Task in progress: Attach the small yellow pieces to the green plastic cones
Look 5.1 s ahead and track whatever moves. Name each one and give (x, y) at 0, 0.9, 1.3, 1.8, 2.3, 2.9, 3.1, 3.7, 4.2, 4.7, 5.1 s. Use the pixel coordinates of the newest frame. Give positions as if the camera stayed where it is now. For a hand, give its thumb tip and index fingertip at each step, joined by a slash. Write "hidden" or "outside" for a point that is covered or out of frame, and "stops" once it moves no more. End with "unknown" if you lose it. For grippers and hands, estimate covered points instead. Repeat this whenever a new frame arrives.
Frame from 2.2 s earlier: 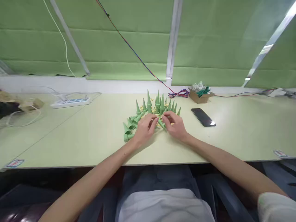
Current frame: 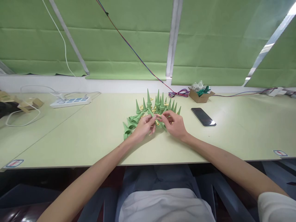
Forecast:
small yellow piece: (158, 116) (156, 116) (156, 119) (156, 120) (156, 123) (156, 123) (156, 122) (156, 119) (156, 120) stops
left hand: (159, 116)/(161, 118) (157, 114)/(160, 117) (157, 114)/(161, 117) (158, 115)/(160, 119) (159, 116)/(157, 124) (159, 117)/(158, 123) (158, 115)/(158, 121) (153, 112)/(151, 120) (153, 112)/(149, 121) (156, 114)/(150, 123) (156, 114)/(149, 123)
right hand: (162, 117)/(163, 118) (160, 118)/(157, 119) (159, 122)/(157, 123) (157, 125)/(156, 125) (157, 126)/(157, 127) (156, 127)/(156, 127) (155, 127)/(156, 126) (159, 121)/(156, 120) (158, 121)/(156, 120) (157, 123)/(157, 123) (156, 122)/(159, 124)

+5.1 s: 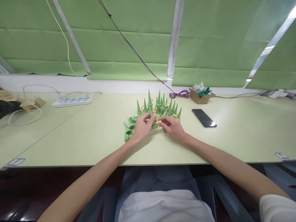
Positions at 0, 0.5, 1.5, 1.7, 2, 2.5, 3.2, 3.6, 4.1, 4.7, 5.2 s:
left hand: (157, 114)/(150, 123) (159, 115)/(149, 124) (159, 116)/(150, 125) (156, 114)/(148, 123) (157, 115)/(149, 124) (158, 117)/(151, 125) (159, 116)/(151, 124) (159, 117)/(157, 122) (157, 115)/(155, 118) stops
right hand: (157, 123)/(159, 125) (158, 121)/(164, 128) (160, 119)/(168, 127) (158, 121)/(160, 124) (158, 124)/(160, 126) (158, 121)/(166, 130) (159, 123)/(162, 127) (159, 122)/(165, 129) (158, 123)/(158, 123) (159, 123)/(161, 127) (159, 123)/(164, 129)

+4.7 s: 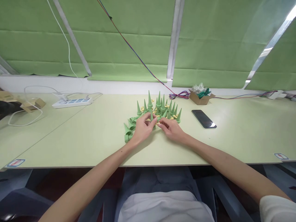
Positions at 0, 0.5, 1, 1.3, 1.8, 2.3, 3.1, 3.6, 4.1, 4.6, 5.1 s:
right hand: (159, 124)/(161, 128) (159, 124)/(164, 129) (158, 123)/(161, 128) (158, 126)/(160, 127) (159, 125)/(163, 129) (159, 125)/(162, 130) (158, 125)/(160, 128) (158, 125)/(163, 130) (159, 125)/(163, 131) (159, 121)/(167, 129) (160, 120)/(164, 130)

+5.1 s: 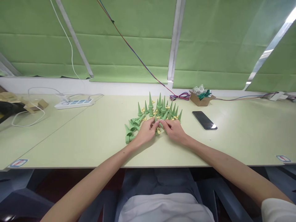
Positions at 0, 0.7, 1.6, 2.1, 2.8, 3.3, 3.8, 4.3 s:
green plastic cone: (156, 123) (159, 126) (135, 108) (135, 110) stops
small yellow piece: (159, 130) (161, 134) (138, 112) (139, 114) hidden hidden hidden hidden
green plastic cone: hidden hidden (140, 119) (140, 119) (140, 119) (141, 119) (142, 118) (140, 107)
left hand: (160, 121)/(157, 127) (161, 127)/(160, 130) (138, 106)/(134, 112) (139, 110)/(134, 115) (141, 119)/(137, 122) (141, 121)/(136, 125) (141, 121)/(137, 124) (139, 111)/(137, 114)
right hand: (161, 121)/(165, 131) (161, 121)/(167, 131) (162, 121)/(165, 132) (161, 122)/(165, 132) (161, 122)/(165, 133) (160, 123)/(165, 133) (160, 123)/(165, 133) (158, 129)/(155, 125)

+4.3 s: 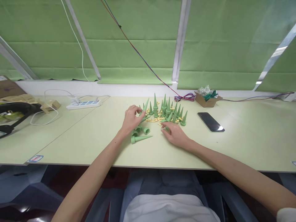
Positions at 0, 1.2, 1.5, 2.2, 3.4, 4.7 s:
green plastic cone: (145, 108) (150, 115) (150, 117) (149, 119) (155, 124) (155, 122)
left hand: (144, 112)/(142, 114) (153, 118)/(151, 115) (152, 120)/(150, 119) (151, 123)/(151, 123) (157, 128)/(159, 128) (159, 119)/(158, 124)

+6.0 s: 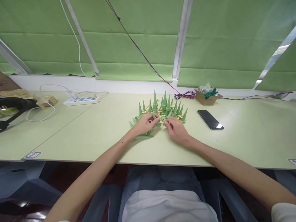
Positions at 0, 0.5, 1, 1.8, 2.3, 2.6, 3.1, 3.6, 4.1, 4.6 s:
green plastic cone: (156, 120) (157, 120) (158, 121) (160, 119) (161, 122) (161, 122) (161, 120) (162, 118) (161, 119) (160, 120)
left hand: (161, 118)/(158, 123) (161, 118)/(160, 121) (161, 122)/(162, 122) (158, 116)/(159, 114) (161, 119)/(155, 123) (162, 120)/(156, 122) (163, 122)/(160, 119) (160, 118)/(159, 118) (162, 117)/(155, 126) (163, 121)/(156, 126)
right hand: (165, 121)/(165, 127) (165, 121)/(166, 128) (164, 121)/(165, 128) (166, 119)/(167, 126) (166, 119)/(167, 123) (167, 119)/(169, 126) (168, 118)/(172, 128) (169, 117)/(168, 124) (167, 118)/(165, 121) (166, 120)/(167, 126)

